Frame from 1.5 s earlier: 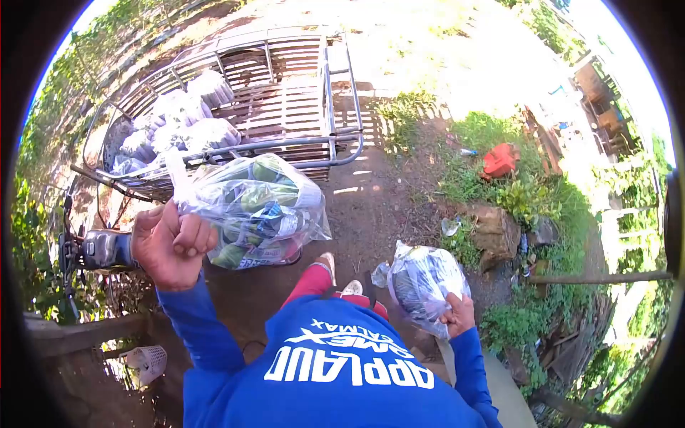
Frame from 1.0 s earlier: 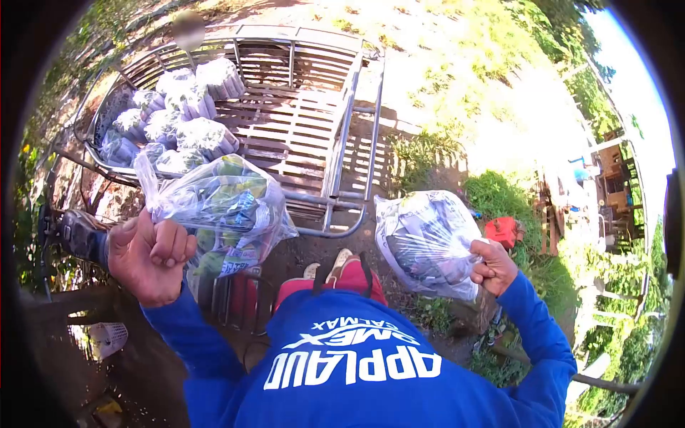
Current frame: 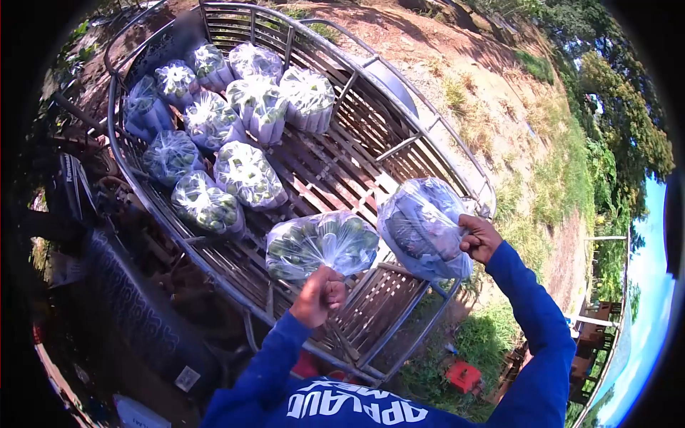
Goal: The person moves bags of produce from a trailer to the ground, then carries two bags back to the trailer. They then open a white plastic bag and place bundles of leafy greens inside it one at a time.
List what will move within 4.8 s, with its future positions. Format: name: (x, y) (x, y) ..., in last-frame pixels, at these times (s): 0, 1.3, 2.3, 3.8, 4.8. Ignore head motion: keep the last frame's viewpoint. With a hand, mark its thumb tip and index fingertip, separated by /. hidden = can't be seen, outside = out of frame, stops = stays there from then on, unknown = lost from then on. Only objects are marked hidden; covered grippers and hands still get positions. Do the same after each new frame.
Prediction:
clear plastic bag of green vegetables: (321, 245) (334, 211) (369, 150) (358, 159) (358, 159)
clear plastic bag of newspaper-wrapped produce: (424, 228) (302, 160) stops
left hand: (334, 274)/(333, 287) (359, 220)/(356, 230) (382, 137)/(376, 141) outside unknown
right hand: (460, 220)/(462, 222) (368, 187)/(372, 195) (385, 153)/(363, 154) (388, 347)/(376, 348) outside

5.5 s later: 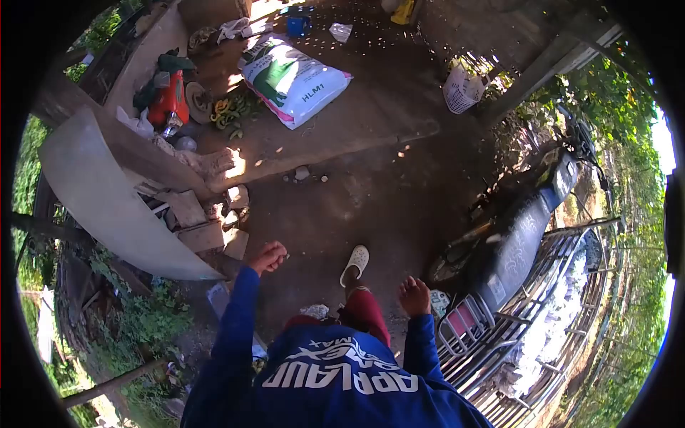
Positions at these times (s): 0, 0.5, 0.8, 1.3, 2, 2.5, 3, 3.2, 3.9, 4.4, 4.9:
white, green and pink hog feed sack: (291, 80) (291, 80) (291, 80) (291, 80) (291, 80) (291, 80) (292, 91) (294, 91) (295, 75) (338, 69) (342, 78)
left hand: (281, 249)/(281, 253) (263, 241)/(264, 245) (267, 201)/(268, 203) (248, 122)/(251, 125) (239, 85)/(242, 89) (244, 67)/(245, 73) (236, 71)/(238, 72) (237, 67)/(239, 69) (266, 70)/(267, 72) (324, 6)/(320, 8) (359, 22)/(356, 21)
right hand: (419, 279)/(411, 278) (406, 144)/(400, 145) (352, 102)/(348, 103) (334, 62)/(330, 65) (268, 35)/(270, 40) (249, 52)/(253, 53) (235, 61)/(241, 58) (237, 60)/(243, 58) (262, 30)/(266, 28) (336, 24)/(339, 24) (372, 20)/(374, 23)

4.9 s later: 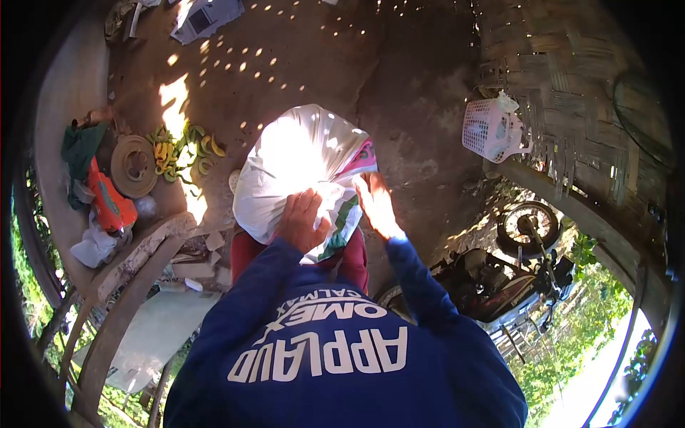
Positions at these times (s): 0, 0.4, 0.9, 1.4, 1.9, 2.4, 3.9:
white, green and pink hog feed sack: (305, 177) (302, 179) (308, 185) (309, 187) (308, 195) (309, 194) (299, 189)
left hand: (322, 217)/(317, 197) (317, 251)/(308, 215) (311, 267)/(313, 253) (303, 230)/(301, 217) (307, 232)/(301, 233) (298, 210)/(294, 217) (299, 185)/(298, 196)
right hand: (357, 185)/(361, 185) (304, 206)/(306, 204) (319, 229)/(318, 220) (322, 237)/(323, 225) (322, 241)/(325, 228) (320, 238)/(323, 224) (313, 237)/(317, 229)

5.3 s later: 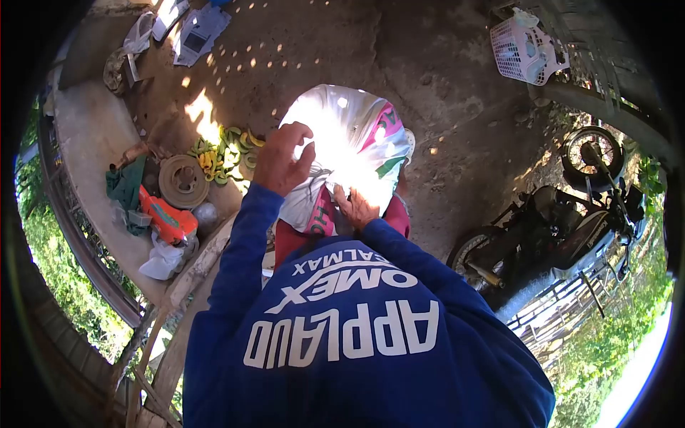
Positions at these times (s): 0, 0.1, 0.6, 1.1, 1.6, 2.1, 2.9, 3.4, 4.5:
left hand: (314, 149)/(314, 142) (335, 159)/(337, 149) (320, 167)/(321, 161) (324, 175)/(322, 168) (322, 169)/(322, 168) (329, 167)/(325, 164) (325, 170)/(324, 164) (326, 184)/(328, 181) (330, 159)/(331, 156)
right hand: (343, 198)/(337, 187) (343, 197)/(336, 185) (340, 197)/(333, 183) (340, 196)/(335, 184) (343, 194)/(336, 181) (343, 189)/(336, 176) (338, 184)/(343, 176) (342, 174)/(341, 163) (335, 163)/(331, 155)

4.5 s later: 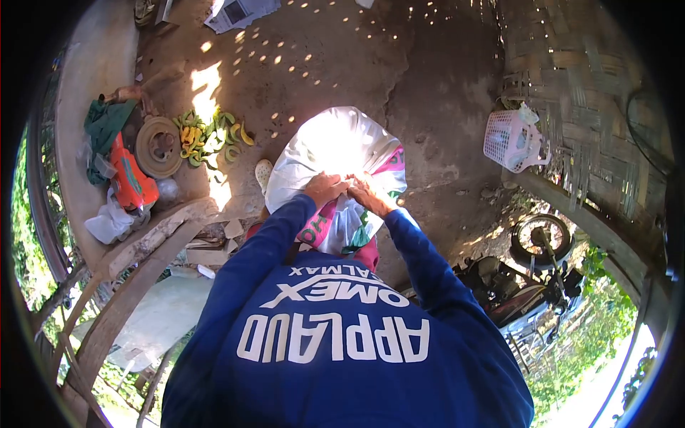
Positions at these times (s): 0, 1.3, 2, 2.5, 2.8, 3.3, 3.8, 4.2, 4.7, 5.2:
white, green and pink hog feed sack: (338, 171) (339, 177) (334, 161) (334, 155) (344, 137) (352, 89) (343, 99) (341, 108) (342, 118) (342, 109)
left hand: (342, 186)/(342, 184) (310, 125)/(312, 118) (211, 205)/(201, 202) (290, 167)/(263, 160) (314, 120)/(286, 115) (298, 63)/(293, 62) (269, 147)/(266, 148) (276, 163)/(273, 163) (284, 156)/(281, 155) (291, 135)/(287, 134)
right hand: (349, 193)/(346, 184) (384, 161)/(371, 161) (351, 191)/(363, 176) (362, 161)/(372, 161) (395, 142)/(401, 148) (430, 76)/(420, 82) (379, 162)/(374, 171) (368, 162)/(362, 166) (371, 169)/(366, 171) (369, 161)/(364, 163)

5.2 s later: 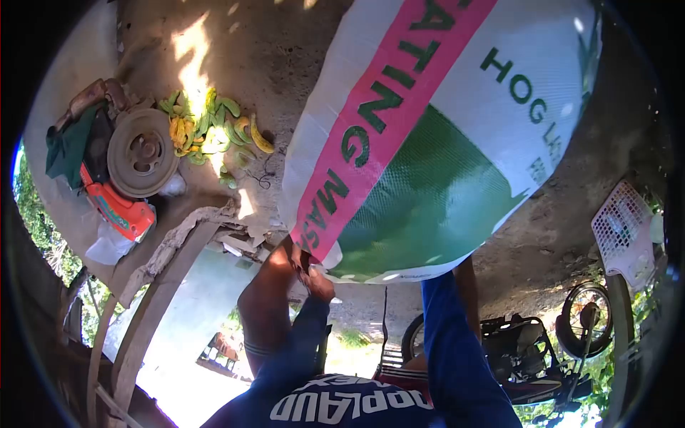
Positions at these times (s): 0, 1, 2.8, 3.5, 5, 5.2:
white, green and pink hog feed sack: (439, 134) (588, 15) hidden hidden hidden hidden

